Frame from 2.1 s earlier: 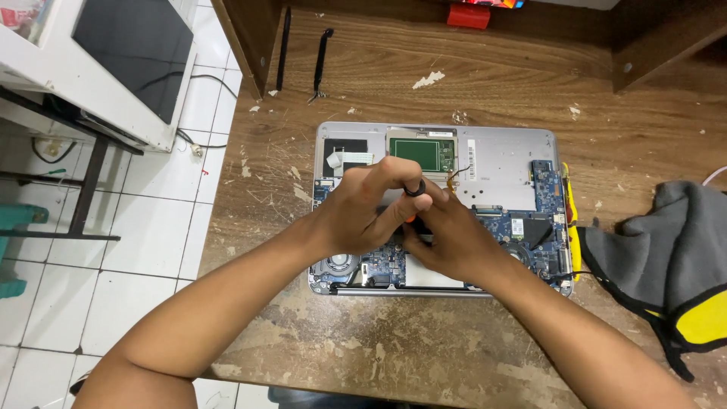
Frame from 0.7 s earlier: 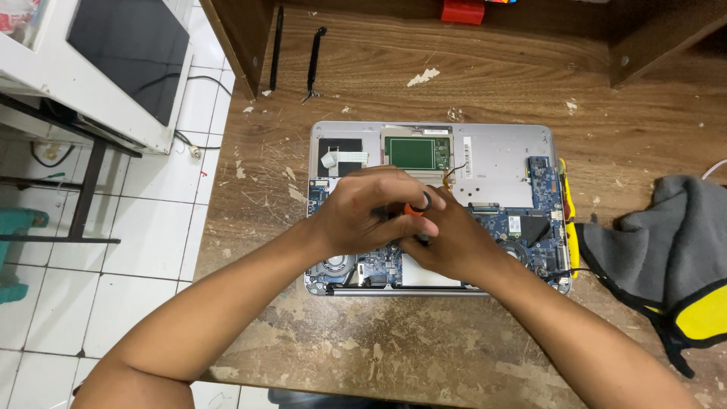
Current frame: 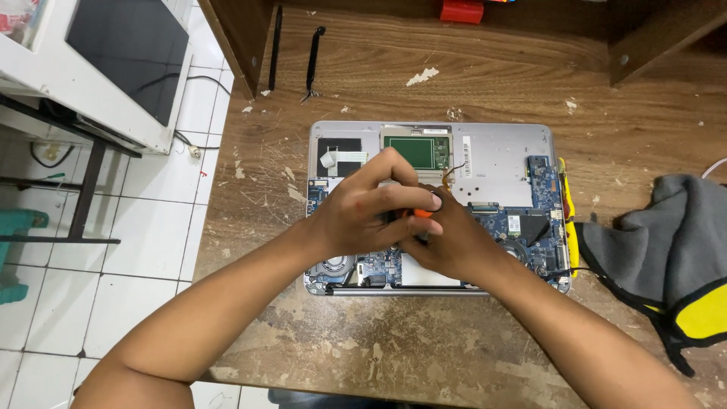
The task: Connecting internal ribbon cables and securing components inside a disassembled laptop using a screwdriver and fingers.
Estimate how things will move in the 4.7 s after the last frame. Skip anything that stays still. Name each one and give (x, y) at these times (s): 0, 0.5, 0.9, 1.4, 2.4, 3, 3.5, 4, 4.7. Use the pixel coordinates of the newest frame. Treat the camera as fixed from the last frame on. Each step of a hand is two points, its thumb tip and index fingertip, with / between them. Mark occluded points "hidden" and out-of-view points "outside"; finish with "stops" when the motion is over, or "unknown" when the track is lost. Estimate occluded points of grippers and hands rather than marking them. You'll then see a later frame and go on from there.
orange and black screwdriver: (419, 214) (414, 210) (413, 202) (418, 201) (417, 202) (412, 189) (397, 185) stops
left hand: (433, 220)/(440, 202) (436, 221)/(436, 199) (427, 211)/(433, 190) (419, 205)/(444, 187) (434, 216)/(433, 188) (421, 197)/(420, 171) (410, 186)/(399, 163) (412, 188)/(401, 165) (412, 185)/(399, 160)
right hand: (395, 230)/(396, 217) (411, 221)/(420, 207) (411, 216)/(406, 200) (416, 216)/(403, 204) (412, 216)/(415, 202) (410, 218)/(404, 197) (403, 228)/(401, 202) (404, 221)/(403, 203) (405, 223)/(406, 204)

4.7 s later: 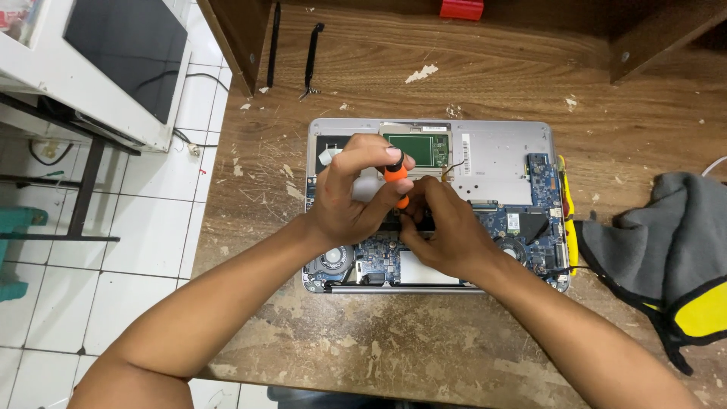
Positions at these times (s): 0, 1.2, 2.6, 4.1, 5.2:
orange and black screwdriver: (398, 182) (400, 172) (404, 183) (418, 200) (420, 202)
left hand: (411, 182)/(397, 157) (415, 169)/(428, 168) (405, 184)/(416, 193) (427, 217)/(444, 185) (426, 213)/(445, 187)
right hand: (404, 221)/(406, 202) (399, 213)/(396, 217) (398, 217)/(395, 219) (472, 175)/(473, 176) (474, 181)/(473, 185)

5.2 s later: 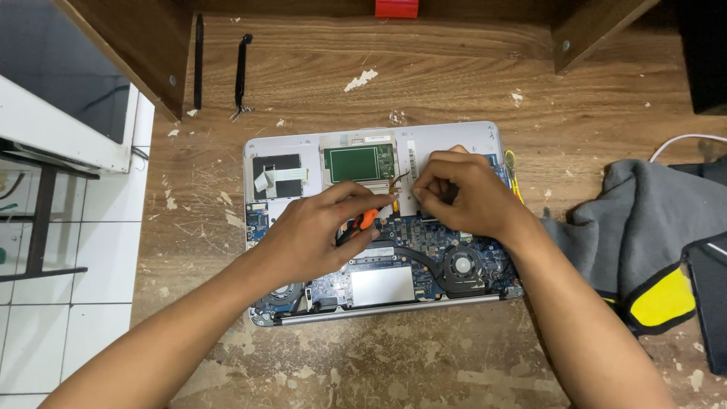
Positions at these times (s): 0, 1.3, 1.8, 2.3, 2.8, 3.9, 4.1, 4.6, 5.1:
right hand: (422, 192)/(420, 197) (427, 198)/(427, 205) (422, 190)/(416, 194) (422, 192)/(415, 196) (429, 189)/(433, 197) (413, 195)/(406, 198) (413, 196)/(408, 202) (428, 189)/(441, 200) (427, 189)/(435, 200)

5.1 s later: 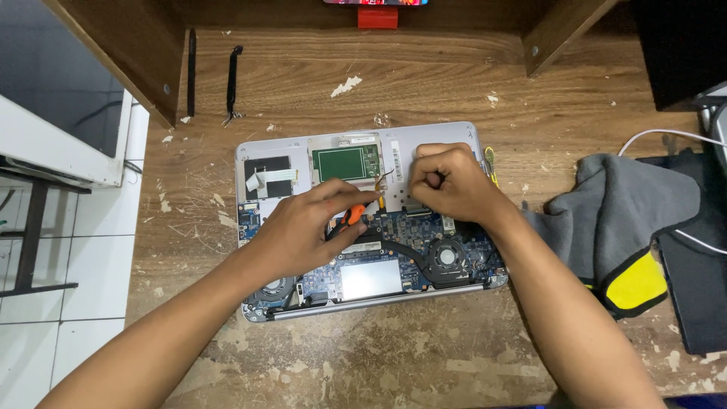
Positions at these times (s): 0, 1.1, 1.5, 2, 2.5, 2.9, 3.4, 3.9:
right hand: (411, 185)/(419, 196) (404, 200)/(428, 201) (406, 198)/(428, 202) (400, 177)/(420, 191) (396, 179)/(415, 191) (391, 181)/(399, 198) stops

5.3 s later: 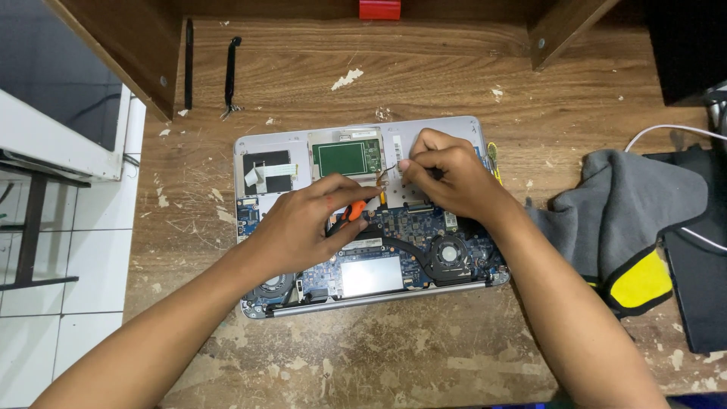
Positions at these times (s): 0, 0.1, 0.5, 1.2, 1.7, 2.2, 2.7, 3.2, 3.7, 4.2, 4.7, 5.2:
right hand: (399, 159)/(412, 184) (398, 160)/(410, 184) (397, 163)/(407, 185) (394, 170)/(397, 188) (392, 172)/(398, 190) (393, 178)/(404, 198) (398, 166)/(408, 192) (394, 178)/(403, 196) (397, 194)/(395, 198) (402, 206)/(396, 203) (403, 206)/(397, 203) (405, 191)/(404, 197)

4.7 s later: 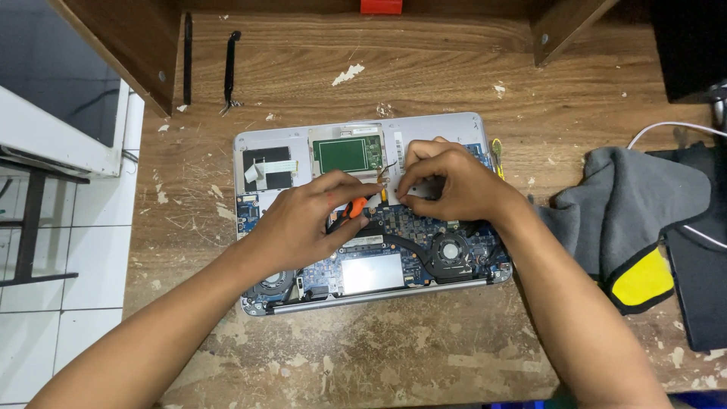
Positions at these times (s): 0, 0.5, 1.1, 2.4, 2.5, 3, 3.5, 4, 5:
orange and black screwdriver: (352, 210) (352, 211) (352, 210) (353, 210) (353, 210) (354, 211) (352, 210) (352, 210) (339, 221)
left hand: (360, 222)/(378, 192) (362, 222)/(377, 193) (362, 221)/(378, 192) (361, 224)/(377, 192) (360, 224)/(378, 192) (361, 221)/(378, 192) (361, 223)/(378, 194) (361, 225)/(378, 193) (336, 205)/(327, 168)
right hand: (404, 203)/(398, 200) (406, 188)/(405, 194) (402, 190)/(399, 197) (401, 177)/(405, 189) (401, 175)/(405, 188) (404, 163)/(412, 181) (403, 170)/(411, 183) (403, 160)/(412, 177) (349, 254)/(348, 215)

